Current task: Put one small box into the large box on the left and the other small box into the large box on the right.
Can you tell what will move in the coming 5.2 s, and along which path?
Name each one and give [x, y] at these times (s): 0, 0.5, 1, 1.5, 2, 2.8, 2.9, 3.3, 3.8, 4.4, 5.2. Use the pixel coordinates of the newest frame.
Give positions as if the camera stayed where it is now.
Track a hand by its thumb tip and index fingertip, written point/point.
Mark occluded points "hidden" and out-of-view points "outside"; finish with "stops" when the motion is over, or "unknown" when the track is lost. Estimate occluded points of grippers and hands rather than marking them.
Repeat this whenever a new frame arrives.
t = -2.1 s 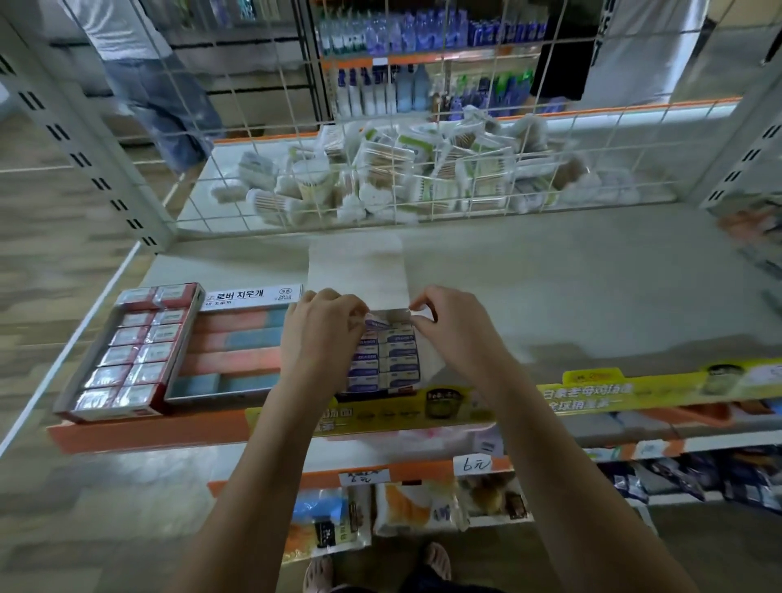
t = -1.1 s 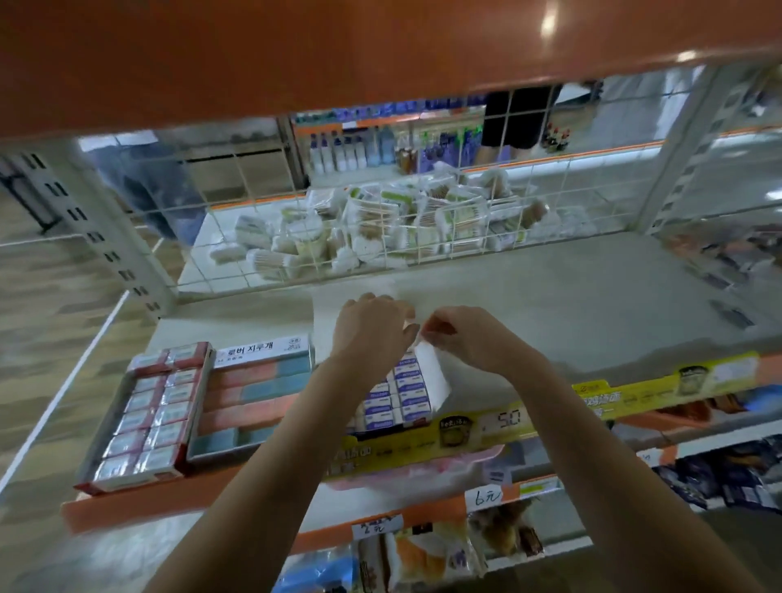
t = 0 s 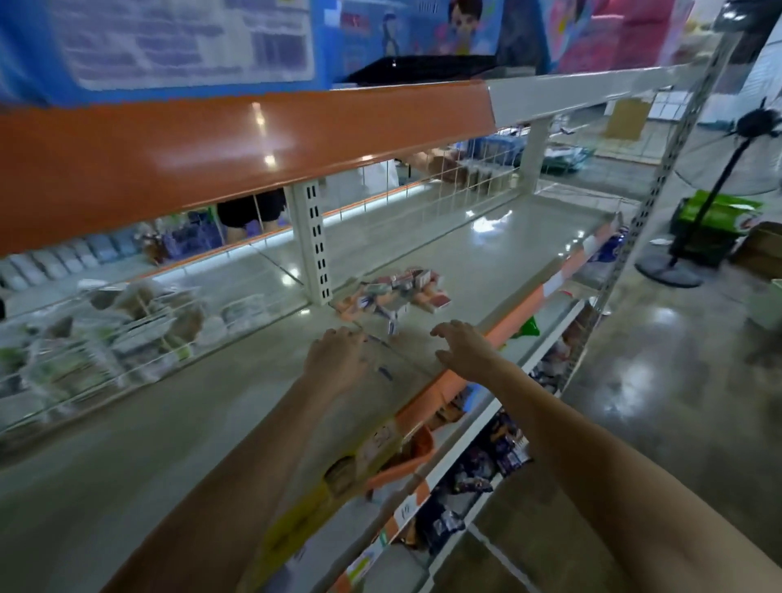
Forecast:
blue and white eraser: hidden [375, 333] [372, 337] [303, 370] [37, 556] hidden hidden hidden hidden outside hidden
red and white eraser: [439, 301] [439, 296] [436, 307] [356, 346] [79, 506] outside hidden outside outside outside outside
left hand: [364, 353]/[364, 332] [371, 329]/[371, 319] [367, 333]/[365, 326] [292, 374]/[291, 360] [11, 579]/[11, 551] unknown
right hand: [438, 351]/[433, 329] [441, 304]/[439, 290] [434, 313]/[438, 303] [369, 342]/[363, 352] [112, 475]/[82, 493] outside outside outside outside outside outside

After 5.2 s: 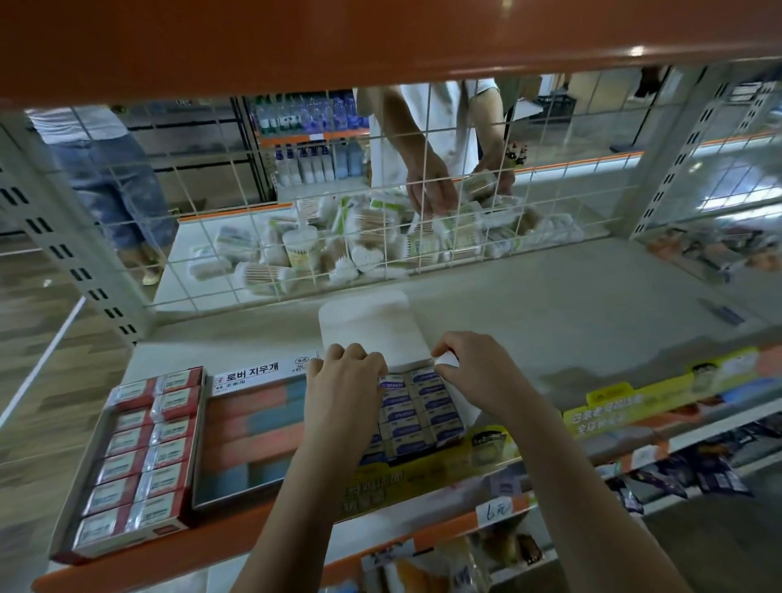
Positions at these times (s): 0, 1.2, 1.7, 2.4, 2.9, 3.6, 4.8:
pink eraser: hidden hidden [695, 245] [680, 243] [683, 261] [521, 317] [291, 389]
blue and white eraser: [727, 314] hidden [728, 314] [731, 312] [712, 294] [547, 316] [353, 388]
left hand: [385, 367]/[388, 356] [676, 289]/[659, 288] [690, 257]/[675, 262] [676, 253]/[664, 242] [662, 262]/[667, 261] [516, 329]/[511, 320] [298, 397]/[288, 377]
right hand: [435, 356]/[432, 347] [688, 317]/[684, 313] [733, 306]/[728, 300] [735, 302]/[725, 291] [723, 297]/[720, 280] [557, 320]/[544, 302] [352, 380]/[331, 367]

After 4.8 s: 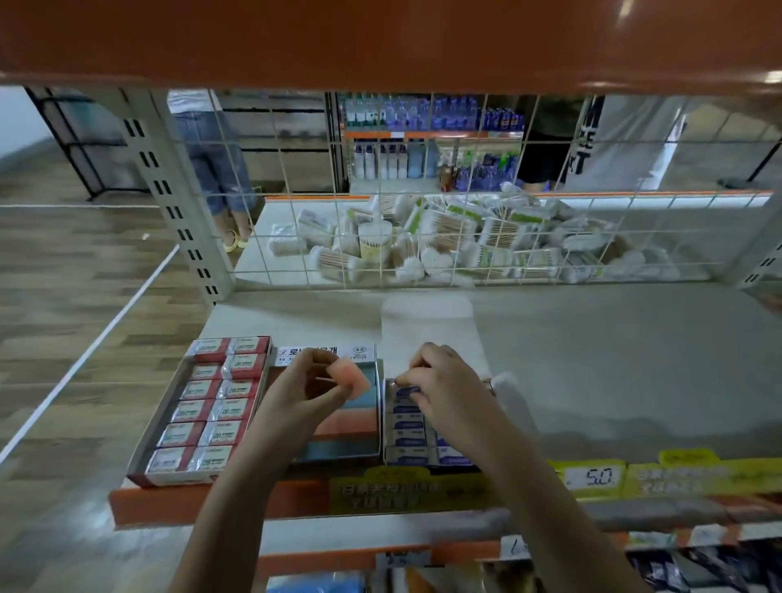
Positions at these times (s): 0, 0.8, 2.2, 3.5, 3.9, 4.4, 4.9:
pink eraser: [349, 377] [337, 408] [363, 375] [382, 381] [375, 383] [371, 384] [369, 384]
left hand: [353, 386]/[347, 364] [336, 412]/[329, 390] [359, 376]/[351, 366] [377, 380]/[369, 373] [371, 383]/[364, 374] [366, 388]/[361, 376] [365, 390]/[361, 376]
right hand: [406, 380]/[388, 363] [402, 382]/[397, 376] [411, 384]/[408, 376] [409, 385]/[405, 368] [409, 381]/[404, 368] [399, 383]/[397, 367] [397, 381]/[390, 371]

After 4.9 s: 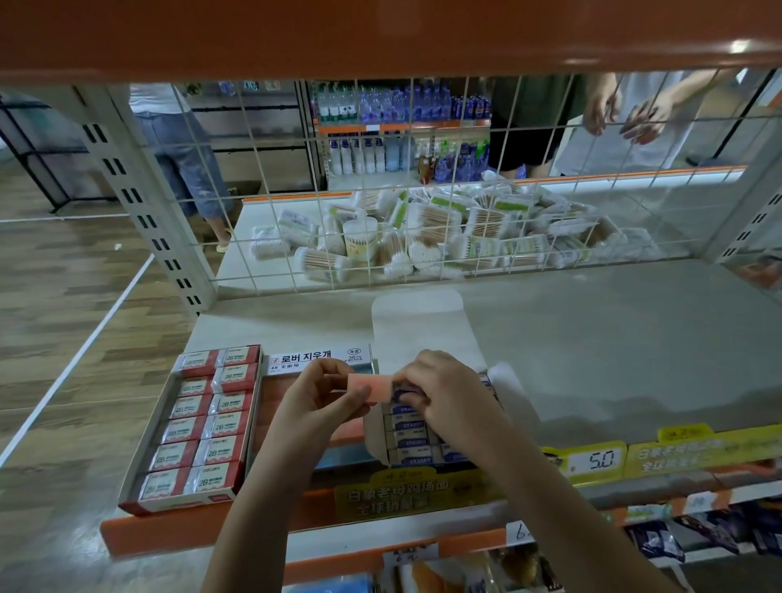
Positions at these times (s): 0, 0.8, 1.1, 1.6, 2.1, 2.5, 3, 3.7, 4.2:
pink eraser: [369, 388] [368, 390] [368, 392] [316, 426] [331, 453] [328, 454] [317, 457] hidden hidden
left hand: [365, 394]/[359, 379] [365, 397]/[358, 381] [363, 398]/[356, 382] [312, 418]/[311, 404] [333, 438]/[330, 425] [351, 434]/[358, 422] [393, 362]/[399, 348] outside/[774, 308] outside
right hand: [396, 380]/[388, 370] [392, 399]/[390, 392] [395, 408]/[396, 402] [351, 402]/[358, 362] [366, 405]/[362, 360] [366, 405]/[361, 358] [433, 372]/[417, 333] outside outside

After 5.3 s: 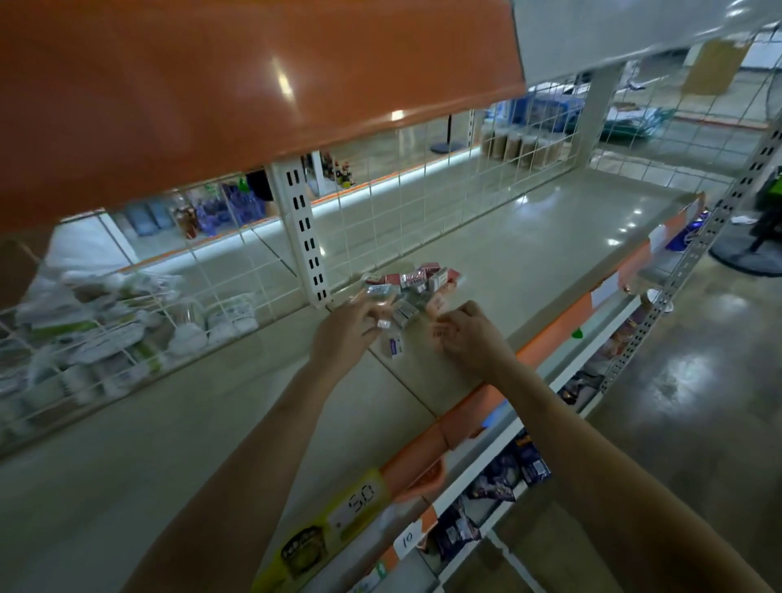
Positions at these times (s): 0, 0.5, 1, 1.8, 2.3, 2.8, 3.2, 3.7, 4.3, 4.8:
blue and white eraser: [381, 323] [318, 357] [100, 483] outside outside outside outside outside hidden hidden
pink eraser: [436, 328] [358, 342] [171, 443] outside outside outside outside outside outside outside
left hand: [381, 321]/[383, 307] [315, 358]/[320, 342] [110, 503]/[99, 468] outside outside outside outside outside outside outside
right hand: [443, 333]/[439, 322] [361, 346]/[356, 335] [191, 420]/[168, 439] outside outside outside outside outside outside outside

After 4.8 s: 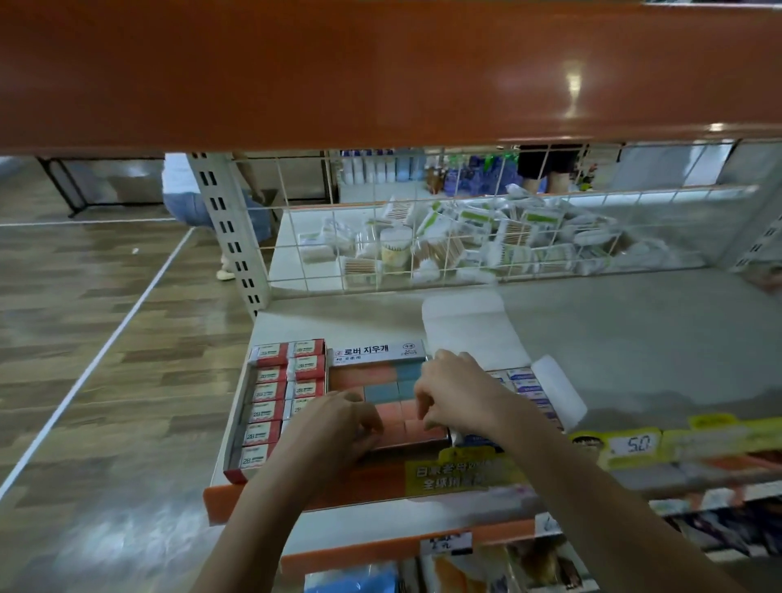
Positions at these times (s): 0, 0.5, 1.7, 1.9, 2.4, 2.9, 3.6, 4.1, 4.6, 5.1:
blue and white eraser: hidden hidden hidden hidden outside outside outside [662, 441] [538, 383] [522, 371]
blue and white eraser: outside outside outside outside outside outside outside [663, 403] [543, 398] [536, 415]
left hand: [388, 423]/[393, 412] [400, 390]/[400, 389] outside outside outside/[776, 277] outside [766, 361]/[772, 344] [573, 428]/[574, 405] [489, 379]/[481, 367] [485, 371]/[490, 357]
right hand: [414, 419]/[415, 412] [410, 398]/[406, 389] outside outside outside outside outside [629, 409]/[654, 396] [534, 395]/[515, 381] [513, 414]/[500, 396]

